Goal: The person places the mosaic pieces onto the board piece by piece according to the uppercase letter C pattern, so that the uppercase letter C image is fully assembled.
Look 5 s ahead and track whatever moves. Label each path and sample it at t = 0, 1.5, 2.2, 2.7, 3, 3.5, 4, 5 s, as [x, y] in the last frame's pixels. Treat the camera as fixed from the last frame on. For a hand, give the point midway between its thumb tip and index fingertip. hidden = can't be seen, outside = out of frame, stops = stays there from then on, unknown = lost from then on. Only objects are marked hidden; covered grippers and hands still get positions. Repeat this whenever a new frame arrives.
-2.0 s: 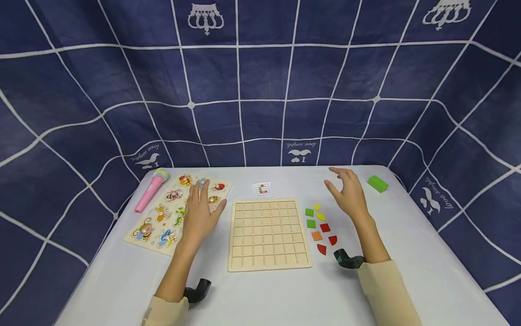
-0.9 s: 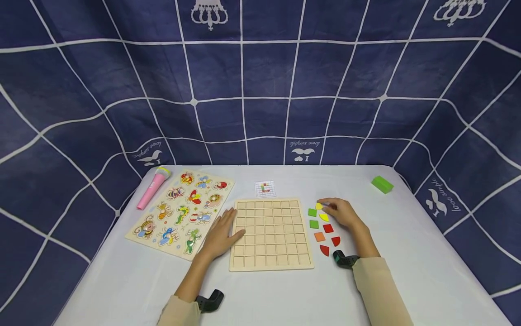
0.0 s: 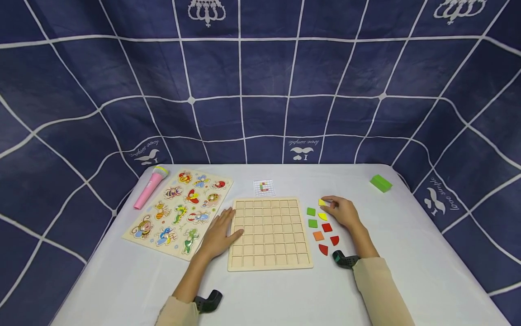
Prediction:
yellow quarter-circle mosaic piece: [322, 203] [275, 209] stops
red square mosaic piece: [326, 227] [326, 227] [326, 227] [326, 227] [326, 227] [327, 226] [308, 210] [266, 210]
right hand: [322, 205] [271, 212] [278, 211] [316, 217] [327, 227] [328, 229] [308, 214] [264, 212]

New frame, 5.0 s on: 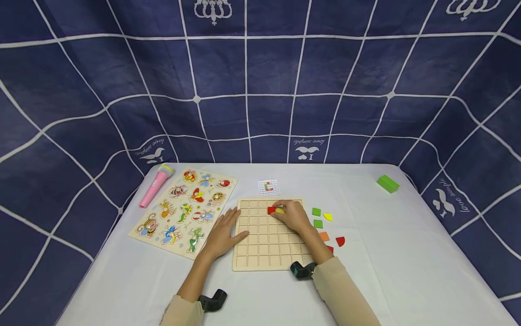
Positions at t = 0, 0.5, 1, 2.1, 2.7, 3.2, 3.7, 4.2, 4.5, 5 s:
yellow quarter-circle mosaic piece: [328, 216] [328, 216] hidden [334, 216] [334, 215] [333, 215] [327, 211] [283, 206] [265, 207] [262, 211]
right hand: [269, 212] [273, 212] [315, 212] [336, 219] [335, 220] [334, 219] [329, 215] [283, 208] [264, 210] [260, 213]

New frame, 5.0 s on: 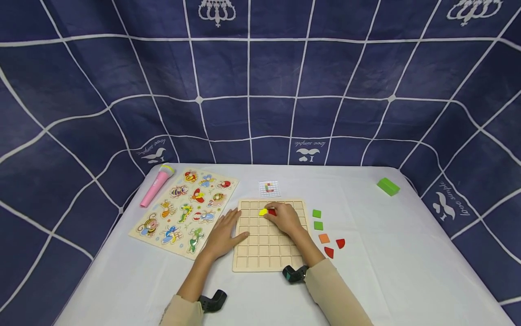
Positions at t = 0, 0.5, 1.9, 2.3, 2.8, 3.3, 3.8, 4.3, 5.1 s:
green square mosaic piece: [317, 214] [317, 214] [316, 211] [291, 208] [265, 218] stops
right hand: [261, 214] [264, 213] [317, 214] [292, 211] [265, 220] [263, 222] [280, 220] [315, 222] [319, 224]

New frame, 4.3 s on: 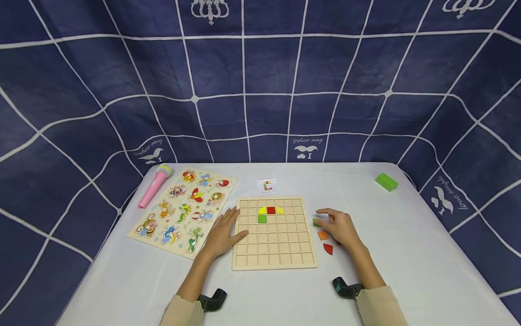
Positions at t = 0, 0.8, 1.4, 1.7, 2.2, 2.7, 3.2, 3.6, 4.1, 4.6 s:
green square mosaic piece: [316, 222] [315, 219] [273, 224] [263, 226] stops
red quarter-circle mosaic piece: [329, 248] [329, 248] [329, 248] [329, 248] [329, 248] [329, 248] [328, 248] [328, 248] [328, 246] [303, 240]
right hand: [314, 219] [318, 222] [273, 227] [262, 230] [262, 230] [268, 232] [305, 239] [327, 254] [330, 252] [303, 245]

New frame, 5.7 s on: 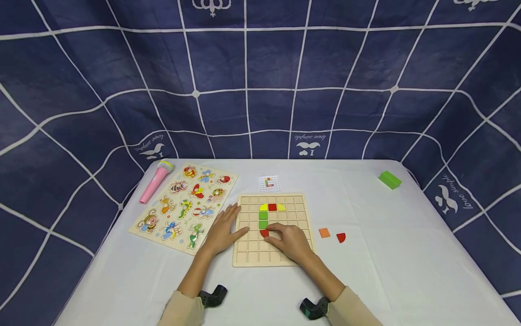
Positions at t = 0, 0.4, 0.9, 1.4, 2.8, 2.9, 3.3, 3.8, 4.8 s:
orange square mosaic piece: [324, 233] [324, 233] [324, 233] [324, 233] [304, 228] [296, 230] [277, 233] stops
right hand: [262, 237] [262, 237] [267, 238] [310, 232] [305, 232] [297, 233] [278, 238] [274, 238] [313, 240]

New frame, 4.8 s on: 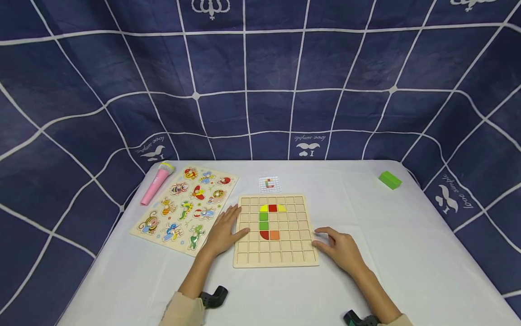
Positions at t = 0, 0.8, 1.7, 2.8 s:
red quarter-circle mosaic piece: hidden [341, 238] [317, 229] [284, 233]
right hand: [313, 241] [342, 243] [315, 234] [280, 237]

